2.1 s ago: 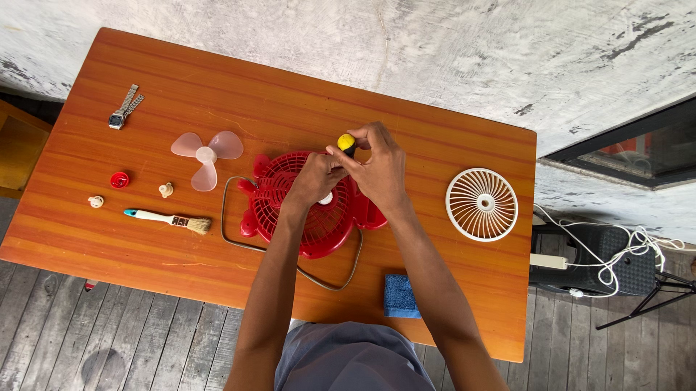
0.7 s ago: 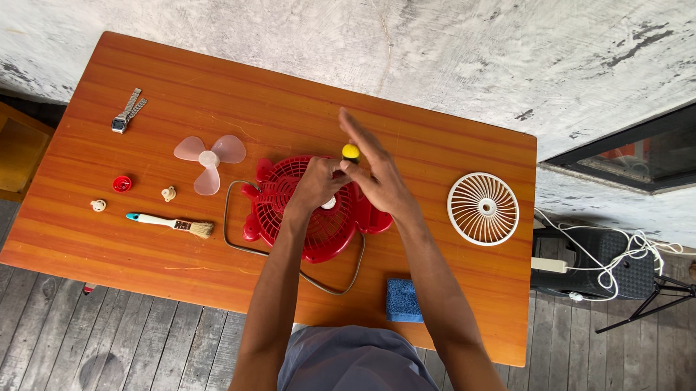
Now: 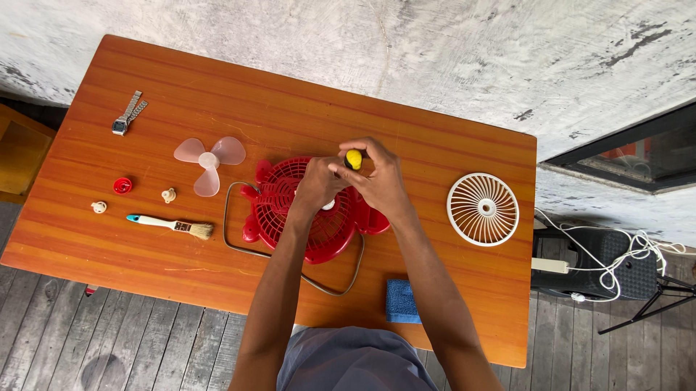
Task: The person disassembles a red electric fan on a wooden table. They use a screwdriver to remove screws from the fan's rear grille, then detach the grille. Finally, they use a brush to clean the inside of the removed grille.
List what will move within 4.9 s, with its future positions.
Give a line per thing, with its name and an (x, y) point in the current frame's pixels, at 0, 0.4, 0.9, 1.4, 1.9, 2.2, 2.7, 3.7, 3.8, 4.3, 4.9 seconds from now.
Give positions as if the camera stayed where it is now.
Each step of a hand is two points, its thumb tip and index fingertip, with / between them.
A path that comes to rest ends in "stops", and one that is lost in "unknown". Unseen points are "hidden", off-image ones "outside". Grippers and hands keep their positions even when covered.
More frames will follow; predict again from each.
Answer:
yellow and black screwdriver: (351, 162) (351, 161) (348, 160) (352, 157) (355, 156) (343, 160) (371, 154) (352, 197) (349, 195) (345, 199) (330, 206)
red electric fan body: (308, 209) (306, 209) (306, 211) (307, 210) (307, 209) (308, 211) (309, 209) (296, 209) (299, 206) (292, 207) (282, 202)
left hand: (354, 178)/(347, 174) (354, 177)/(349, 172) (350, 177)/(346, 175) (352, 177)/(352, 170) (352, 179)/(351, 173) (351, 178)/(343, 170) (357, 181)/(355, 171) (257, 206)/(229, 198) (282, 218)/(246, 208) (310, 229)/(248, 195) (289, 223)/(242, 164)
right hand: (332, 168)/(340, 144) (335, 171)/(349, 127) (336, 165)/(343, 136) (341, 164)/(349, 131) (344, 163)/(353, 124) (333, 169)/(346, 144) (366, 161)/(372, 128) (340, 200)/(342, 184) (338, 200)/(339, 181) (334, 204)/(338, 186) (316, 213)/(325, 211)

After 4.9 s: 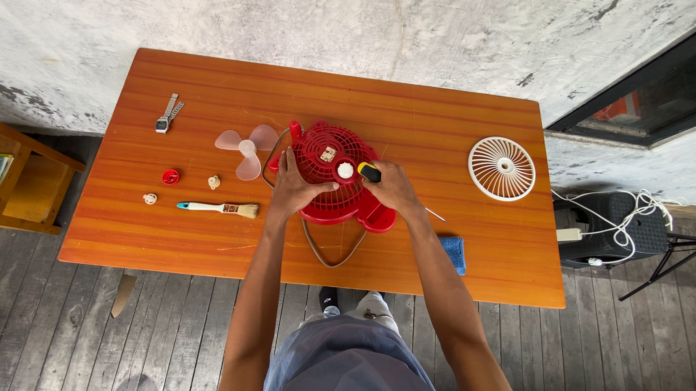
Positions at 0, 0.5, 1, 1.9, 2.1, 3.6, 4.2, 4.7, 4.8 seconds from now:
yellow and black screwdriver: (374, 175) (379, 166) (366, 160) (376, 156) (366, 157) (346, 157) (339, 162) (328, 169) (327, 171)
red electric fan body: (332, 174) (327, 171) (320, 170) (322, 165) (320, 165) stops
left hand: (338, 193)/(290, 146) (326, 186)/(287, 133) (349, 194)/(297, 148) (331, 194)/(301, 137) (331, 195)/(300, 138) (343, 186)/(344, 176) (346, 181)/(340, 182) (336, 194)/(326, 191) (334, 195)/(325, 192)
right hand: (362, 182)/(369, 181) (369, 169)/(373, 162) (359, 170)/(357, 148) (392, 133)/(373, 152) (378, 137)/(360, 156) (330, 170)/(335, 142) (326, 173)/(333, 146) (320, 180)/(322, 158) (318, 182)/(321, 159)

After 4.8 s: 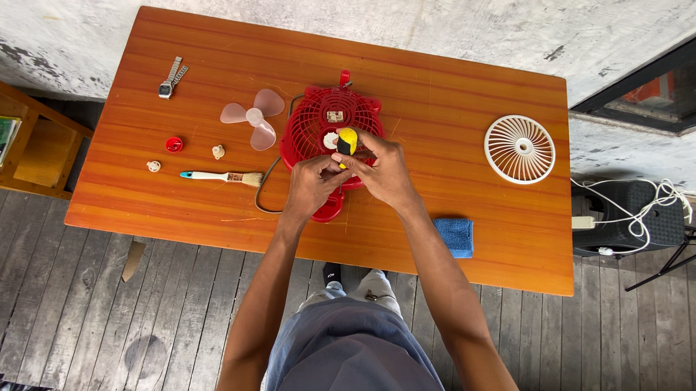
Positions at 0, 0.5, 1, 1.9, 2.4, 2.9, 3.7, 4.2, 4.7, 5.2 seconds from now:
yellow and black screwdriver: (346, 147) (347, 151) (344, 149) (356, 149) (379, 136) (387, 126) (261, 145) (204, 140) (203, 140) (232, 103)
left hand: (351, 173)/(341, 169) (352, 174)/(343, 171) (349, 176)/(341, 170) (351, 177)/(348, 168) (352, 194)/(353, 171) (346, 181)/(349, 168) (249, 149)/(253, 146) (178, 139)/(182, 131) (166, 138)/(170, 132) (228, 133)/(235, 128)
right hand: (336, 158)/(340, 134) (336, 163)/(337, 134) (327, 165)/(335, 130) (334, 162)/(342, 131) (355, 144)/(364, 114) (367, 133)/(368, 109) (251, 151)/(259, 144) (196, 145)/(204, 143) (195, 145)/(204, 141) (214, 97)/(225, 100)

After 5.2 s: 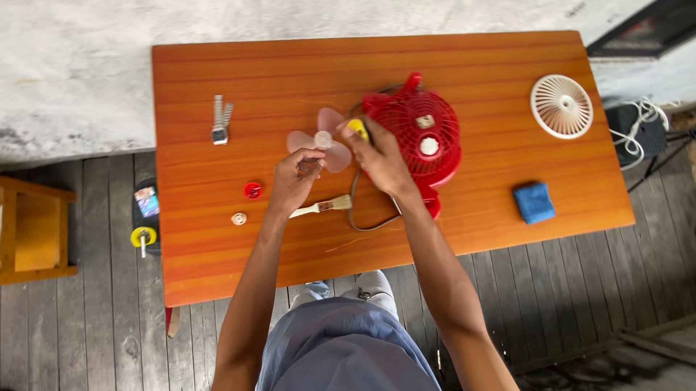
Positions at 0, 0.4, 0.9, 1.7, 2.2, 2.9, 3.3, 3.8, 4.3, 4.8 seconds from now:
yellow and black screwdriver: (360, 133) (485, 158) (518, 175) (496, 186) (485, 187) (487, 185) (489, 189) (485, 188) (483, 186) (481, 184)
red electric fan body: (414, 141) (410, 145) (423, 144) (427, 140) (433, 141) (439, 144) (440, 145) (448, 147) stops
left hand: (322, 162)/(325, 154) (413, 216)/(396, 190) (439, 229)/(427, 182) (439, 227)/(425, 184) (446, 217)/(442, 187) (453, 208)/(434, 207) (449, 207)/(446, 200) (455, 209)/(456, 203) (453, 206)/(443, 197) (449, 206)/(439, 198)
right hand: (346, 132)/(343, 131) (503, 135)/(473, 158) (542, 157)/(505, 172) (513, 171)/(479, 184) (490, 173)/(493, 167) (473, 189)/(493, 160) (479, 205)/(496, 166) (475, 200)/(481, 170) (471, 200)/(482, 175) (461, 203)/(479, 163)

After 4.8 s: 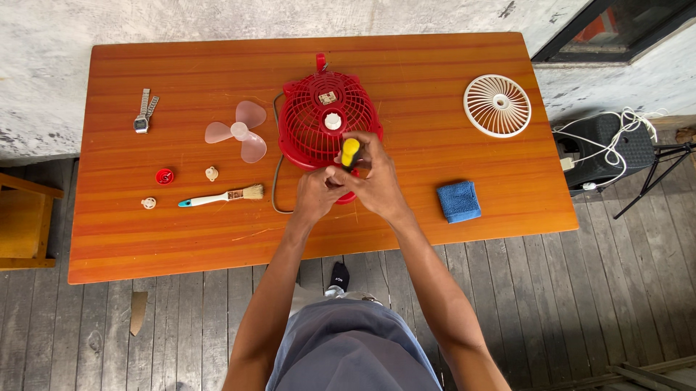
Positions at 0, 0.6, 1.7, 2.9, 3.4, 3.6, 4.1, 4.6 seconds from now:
yellow and black screwdriver: (349, 154) (348, 146) (342, 133) (401, 126) (401, 122) (404, 122) (406, 127) (411, 134)
red electric fan body: (329, 125) (327, 123) (327, 123) (338, 116) (342, 119) (342, 121) (346, 136) (341, 141)
left hand: (350, 187)/(341, 179) (348, 184)/(346, 177) (304, 178)/(302, 173) (376, 136)/(321, 101) (366, 153)/(331, 99) (363, 156)/(333, 97) (354, 171)/(345, 109) (340, 175)/(340, 113)
right hand: (329, 173)/(346, 134) (335, 165)/(340, 148) (330, 140)/(327, 130) (391, 128)/(393, 131) (390, 124)/(390, 126) (392, 126)/(392, 128) (394, 129)/(394, 132) (416, 122)/(396, 141)

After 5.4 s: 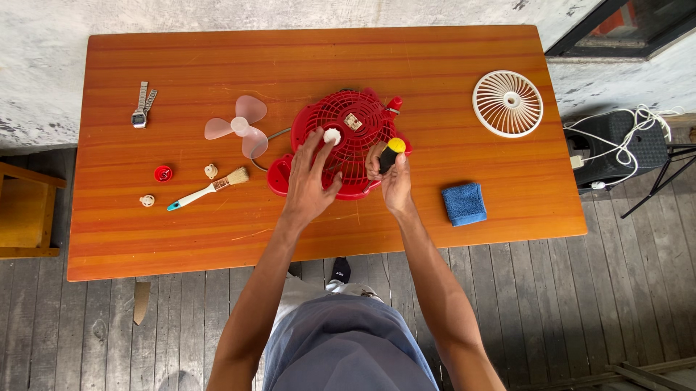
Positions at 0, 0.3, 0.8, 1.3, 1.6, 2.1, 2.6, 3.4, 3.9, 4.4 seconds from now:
yellow and black screwdriver: (389, 156) (380, 155) (383, 151) (393, 139) (420, 135) (455, 114) (445, 93) (441, 96) (445, 90) (468, 81)
red electric fan body: (340, 146) (339, 141) (337, 136) (339, 138) (341, 133) (341, 133) (341, 133) (346, 137) (345, 138) (349, 133)
left hand: (337, 175)/(332, 140) (368, 190)/(368, 176) (376, 183)/(365, 179) (377, 174)/(377, 164) (390, 177)/(390, 169) (425, 145)/(428, 132) (427, 118)/(427, 112) (419, 128)/(416, 122) (422, 128)/(411, 127) (432, 121)/(427, 118)
right hand: (403, 152)/(380, 169) (373, 160)/(368, 165) (372, 152)/(383, 124) (374, 149)/(384, 121) (406, 140)/(420, 112) (449, 123)/(468, 89) (442, 100)/(453, 70) (427, 109)/(442, 75) (432, 99)/(438, 71) (460, 86)/(472, 57)

